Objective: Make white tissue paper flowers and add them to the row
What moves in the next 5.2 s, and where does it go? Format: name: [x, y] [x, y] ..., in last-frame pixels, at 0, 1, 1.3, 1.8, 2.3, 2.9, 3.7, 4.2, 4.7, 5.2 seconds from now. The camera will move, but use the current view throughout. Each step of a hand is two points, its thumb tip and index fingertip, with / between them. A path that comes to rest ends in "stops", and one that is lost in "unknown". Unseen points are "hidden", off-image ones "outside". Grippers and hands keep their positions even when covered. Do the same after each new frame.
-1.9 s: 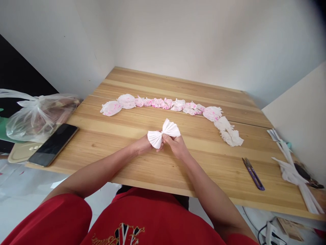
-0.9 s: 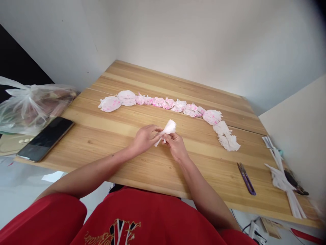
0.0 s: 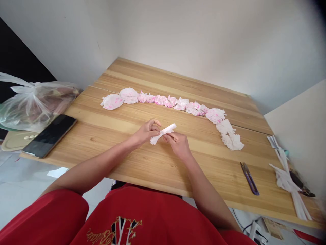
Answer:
white tissue paper flower: [163, 133] [171, 139] [170, 139] [168, 137] [162, 129] [165, 139] [166, 140] [164, 132] stops
left hand: [162, 133]/[160, 126] [171, 143]/[169, 145] [170, 140]/[170, 141] [168, 139]/[169, 139] [158, 130]/[158, 133] [163, 137]/[158, 142] [164, 139]/[158, 145] [165, 132]/[163, 136] [165, 131]/[160, 136] [160, 134]/[158, 140]

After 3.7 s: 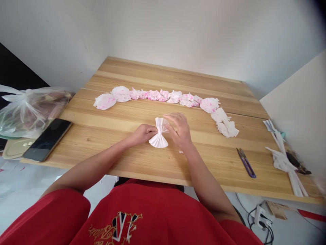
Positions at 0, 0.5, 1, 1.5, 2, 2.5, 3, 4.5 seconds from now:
white tissue paper flower: [160, 133] [158, 126] [158, 124] [160, 125] [155, 122] [159, 129] [160, 129] [165, 123]
left hand: [159, 133]/[154, 139] [158, 126]/[158, 130] [157, 124]/[155, 130] [154, 129]/[153, 135] [156, 126]/[156, 129] [159, 133]/[159, 135] [158, 134]/[156, 137] [161, 131]/[153, 139]
right hand: [165, 125]/[161, 120] [163, 128]/[158, 125] [163, 127]/[160, 121] [158, 128]/[158, 130] [164, 124]/[160, 124] [155, 132]/[153, 129] [155, 132]/[153, 125] [160, 125]/[154, 121]

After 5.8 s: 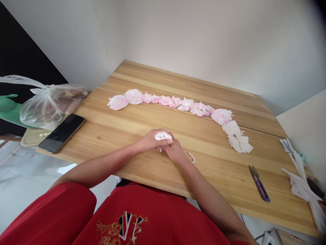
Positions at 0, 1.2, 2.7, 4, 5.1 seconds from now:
white tissue paper flower: [163, 137] [182, 128] [175, 140] [174, 131] [174, 134]
left hand: [174, 142]/[171, 140] [165, 125]/[168, 126] [170, 147]/[169, 151] [172, 139]/[167, 141] [172, 144]/[165, 148]
right hand: [159, 142]/[158, 151] [178, 129]/[171, 128] [171, 143]/[161, 143] [171, 132]/[165, 126] [171, 142]/[163, 138]

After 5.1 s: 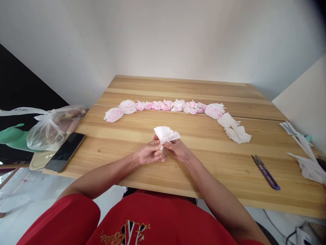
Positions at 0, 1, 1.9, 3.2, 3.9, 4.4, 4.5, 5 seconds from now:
white tissue paper flower: [166, 135] [168, 138] [170, 131] [169, 132] [165, 127] [161, 126] stops
left hand: [164, 146]/[160, 151] [162, 144]/[161, 148] [162, 139]/[160, 142] [160, 138]/[157, 144] [163, 135]/[162, 141] [163, 135]/[163, 137] [163, 135]/[163, 137] [161, 132]/[163, 135]
right hand: [163, 144]/[157, 142] [166, 146]/[157, 143] [165, 132]/[163, 130] [165, 135]/[165, 132] [179, 126]/[177, 121] unknown

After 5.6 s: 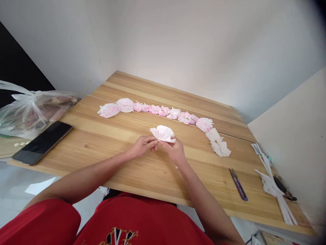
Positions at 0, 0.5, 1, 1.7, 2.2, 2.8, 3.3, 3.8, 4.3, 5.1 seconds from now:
white tissue paper flower: [162, 134] [164, 144] [165, 142] [167, 140] [160, 131] [158, 132] [163, 124] [167, 135] [162, 139] [162, 135]
left hand: [159, 141]/[156, 149] [158, 146]/[157, 148] [161, 149]/[158, 154] [160, 145]/[155, 152] [154, 138]/[152, 141] [157, 139]/[151, 147] [156, 129]/[152, 135] [159, 137]/[159, 139] [162, 138]/[160, 134] [160, 138]/[160, 137]
right hand: [160, 141]/[160, 139] [160, 149]/[161, 143] [160, 148]/[160, 149] [162, 141]/[159, 138] [160, 135]/[155, 133] [156, 137]/[155, 139] [160, 130]/[158, 126] [162, 142]/[163, 136] [161, 142]/[162, 137] [163, 138]/[160, 135]

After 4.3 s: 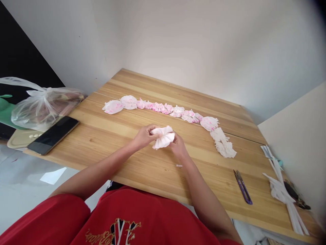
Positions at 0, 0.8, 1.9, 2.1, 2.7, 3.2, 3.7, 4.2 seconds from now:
white tissue paper flower: [164, 137] [163, 133] [161, 129] [161, 130] [160, 133] [160, 133] [160, 132] [160, 136]
left hand: [163, 135]/[162, 132] [161, 135]/[162, 135] [160, 135]/[163, 136] [160, 137]/[162, 137] [158, 133]/[158, 135] [159, 135]/[159, 137] [158, 135]/[156, 130] [156, 137]/[158, 137]

